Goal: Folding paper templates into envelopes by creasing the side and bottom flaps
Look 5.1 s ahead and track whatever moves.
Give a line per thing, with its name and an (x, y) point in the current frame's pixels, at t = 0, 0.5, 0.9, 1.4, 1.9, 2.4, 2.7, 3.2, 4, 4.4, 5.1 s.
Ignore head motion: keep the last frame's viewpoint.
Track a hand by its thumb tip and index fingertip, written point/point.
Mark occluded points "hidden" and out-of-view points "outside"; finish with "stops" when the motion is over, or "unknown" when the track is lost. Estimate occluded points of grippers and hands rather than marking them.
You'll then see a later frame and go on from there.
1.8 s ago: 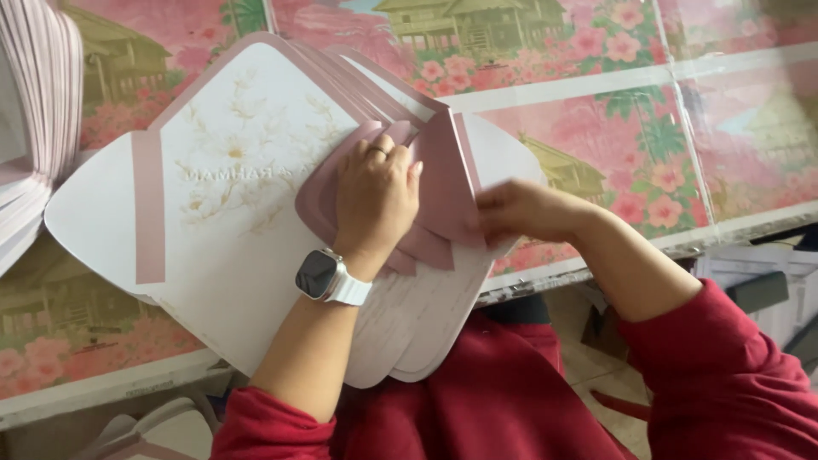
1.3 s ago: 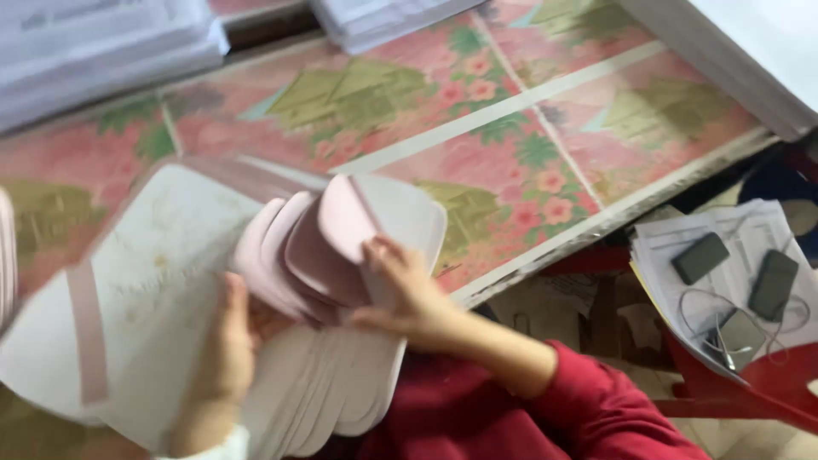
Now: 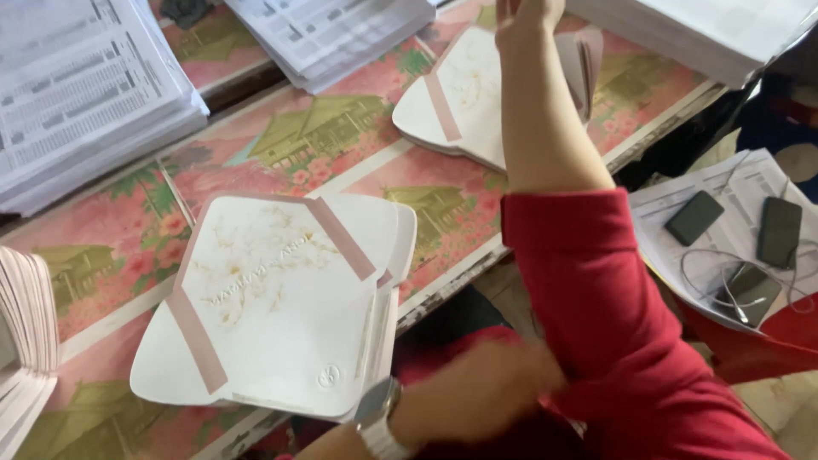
white and pink envelope template: (281, 300) (281, 300) (277, 305) (270, 301) (257, 302) (280, 308) (292, 301) (301, 301) (285, 310) (239, 326) (239, 329)
left hand: (543, 383)/(558, 396) (499, 394)/(505, 391) (330, 266)/(325, 254) (348, 265)/(346, 242) (336, 264)/(339, 252) (295, 255)/(295, 264) (285, 278)/(290, 272) (283, 260)/(289, 272) (347, 272)/(354, 263) (345, 272)/(342, 246) (303, 252)/(286, 266)
right hand: outside (442, 52)/(438, 45) (361, 225)/(369, 194) (362, 213)/(359, 192) (305, 204)/(298, 186) (327, 184)/(323, 184) (324, 220)/(325, 224) (351, 254)/(354, 264) (366, 226)/(370, 199) (359, 218)/(354, 192) (299, 229)/(280, 218)

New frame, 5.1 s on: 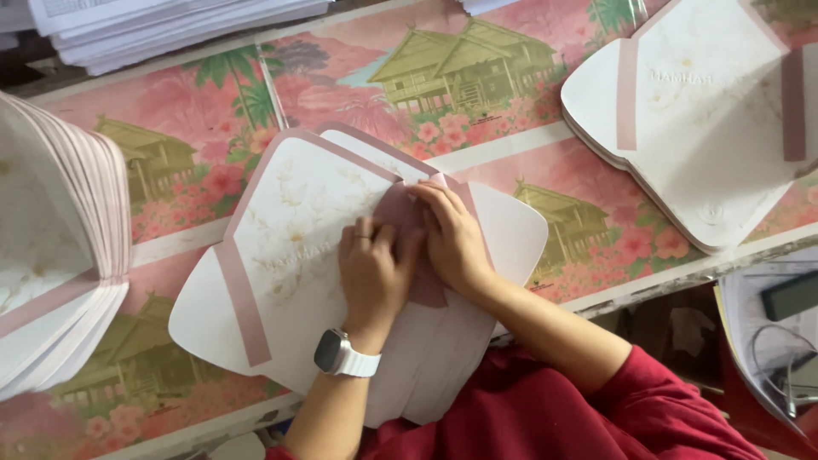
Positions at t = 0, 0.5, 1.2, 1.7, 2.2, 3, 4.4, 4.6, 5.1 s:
white and pink envelope template: (320, 275) (327, 281) (311, 273) (327, 260) (703, 122) stops
white and pink envelope template: hidden hidden hidden hidden (409, 284) (385, 278) (373, 274) (377, 276) (385, 281)
left hand: (422, 235)/(396, 240) (415, 228)/(399, 246) (414, 231)/(399, 248) (446, 264)/(436, 243) (467, 270)/(469, 267) (479, 271)/(485, 253) (431, 242)/(419, 252) stops
right hand: (425, 208)/(409, 189) (440, 189)/(438, 191) (475, 290)/(484, 293) (455, 311)/(470, 241) unknown

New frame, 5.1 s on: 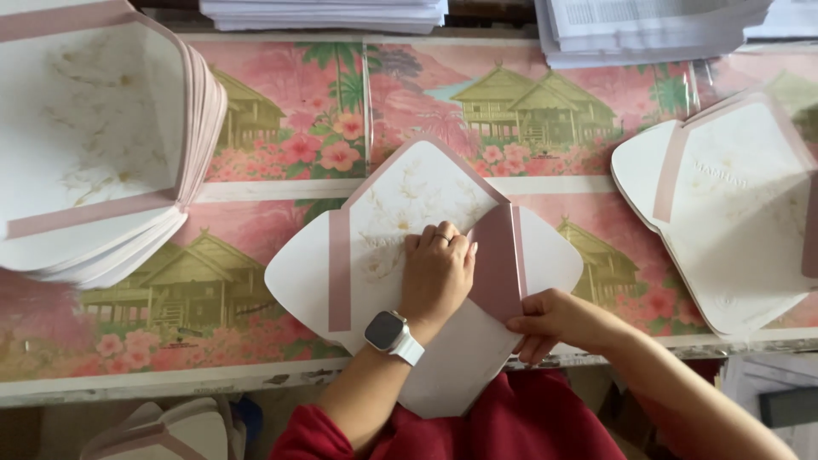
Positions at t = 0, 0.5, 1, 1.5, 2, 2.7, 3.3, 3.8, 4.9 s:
white and pink envelope template: (422, 275) (389, 272) (392, 265) (382, 259) (386, 262) (392, 269) (394, 267) (387, 265) (379, 257)
left hand: (475, 247)/(460, 255) (495, 284)/(501, 283) (515, 295)/(532, 270) (492, 276)/(490, 274) (478, 243)/(459, 249) (473, 244)/(462, 241) (516, 281)/(524, 275) (522, 290)/(537, 265) (473, 235)/(447, 250)
right hand: (509, 325)/(513, 333) (537, 263)/(567, 231) (578, 235)/(575, 223) (516, 226)/(514, 196) (501, 214)/(492, 218) (504, 294)/(500, 303) (549, 254)/(565, 224) (569, 228)/(573, 223) (536, 191)/(518, 199)

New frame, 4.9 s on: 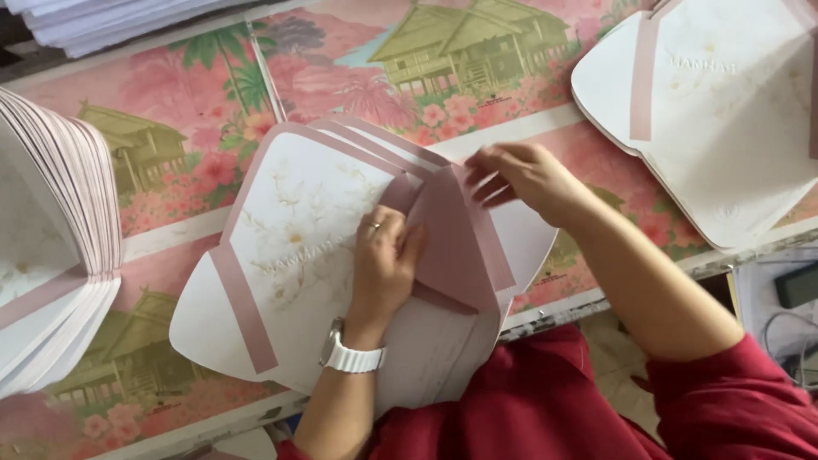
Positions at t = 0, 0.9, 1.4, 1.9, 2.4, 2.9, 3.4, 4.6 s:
white and pink envelope template: (326, 281) (319, 280) (339, 289) (311, 296) (299, 286) (288, 264) (277, 265) (307, 287)
left hand: (423, 227)/(400, 250) (430, 232)/(416, 244) (447, 234)/(427, 227) (486, 277)/(498, 246) (479, 265)/(497, 247) (453, 233)/(419, 235) (434, 233)/(421, 244) (494, 265)/(498, 260)
right hand: (485, 154)/(468, 166) (478, 273)/(486, 282) (516, 257)/(525, 263) (518, 207)/(527, 179) (537, 164)/(505, 143) (450, 203)/(439, 174) (456, 194)/(457, 195) (513, 216)/(532, 177)

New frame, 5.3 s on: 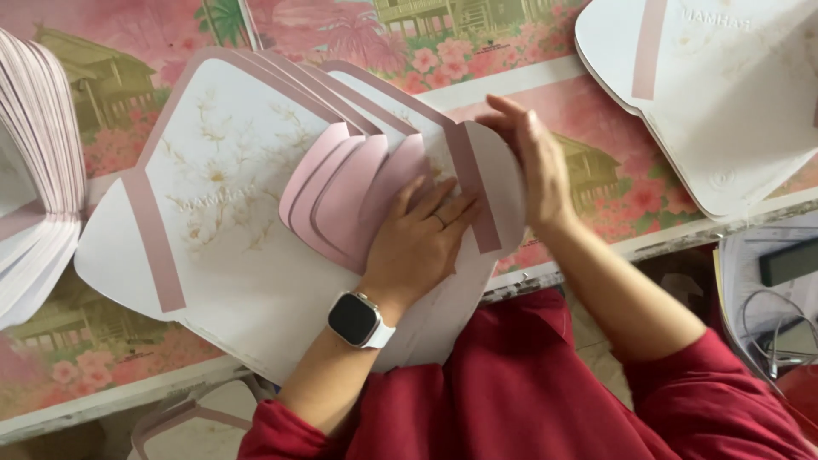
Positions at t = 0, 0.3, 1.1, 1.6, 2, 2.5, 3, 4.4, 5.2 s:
white and pink envelope template: (249, 224) (245, 222) (249, 220) (245, 218) (248, 220) (436, 173) (741, 64) stops
white and pink envelope template: hidden hidden hidden hidden hidden (287, 314) (287, 314) (370, 212) (338, 206)
left hand: (465, 226)/(478, 208) (438, 213)/(442, 203) (420, 181)/(403, 193) (426, 185)/(408, 199) (302, 194)/(285, 187) (511, 292)/(532, 255) (459, 226)/(468, 218) (417, 190)/(410, 203) (422, 186)/(407, 203)
right hand: (529, 116)/(488, 95) (458, 150)/(450, 119) (459, 199)/(454, 202) (471, 235)/(483, 248) (493, 246)/(492, 201) (610, 191)/(632, 196) (606, 155)/(611, 120) (444, 163)/(430, 137) (449, 168)/(444, 177)

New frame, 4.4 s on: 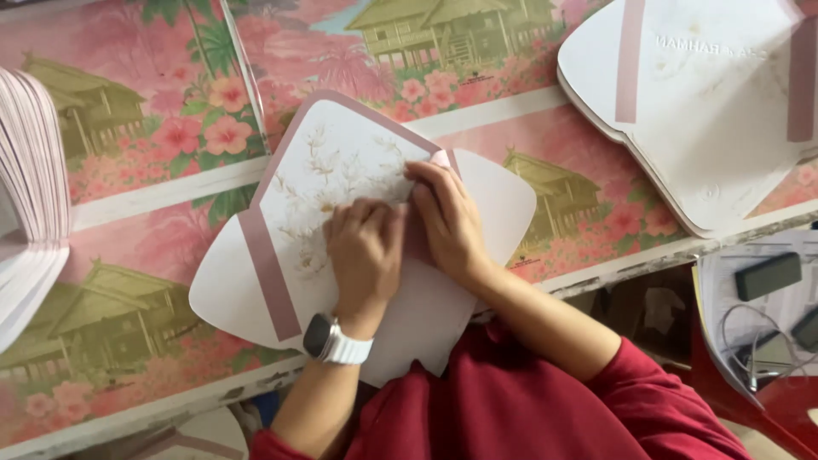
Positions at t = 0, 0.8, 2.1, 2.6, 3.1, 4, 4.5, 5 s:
white and pink envelope template: (358, 243) (326, 236) (343, 247) (328, 246) (308, 238) (282, 225) (291, 256) (321, 267)
white and pink envelope template: hidden hidden (439, 237) (429, 240) (414, 243) (416, 237) (422, 242) (423, 246)
left hand: (404, 215)/(398, 226) (410, 211)/(395, 227) (443, 243)/(448, 244) (459, 245)/(472, 228) (425, 214)/(396, 219) (412, 211)/(396, 225) (417, 214)/(395, 227) (431, 241)/(432, 252)
right hand: (430, 189)/(416, 164) (436, 193)/(431, 202) (487, 197)/(507, 164) (526, 145)/(495, 126) (435, 172)/(433, 131) (449, 229)/(452, 237) (471, 278)/(474, 285) (484, 204)/(511, 165)

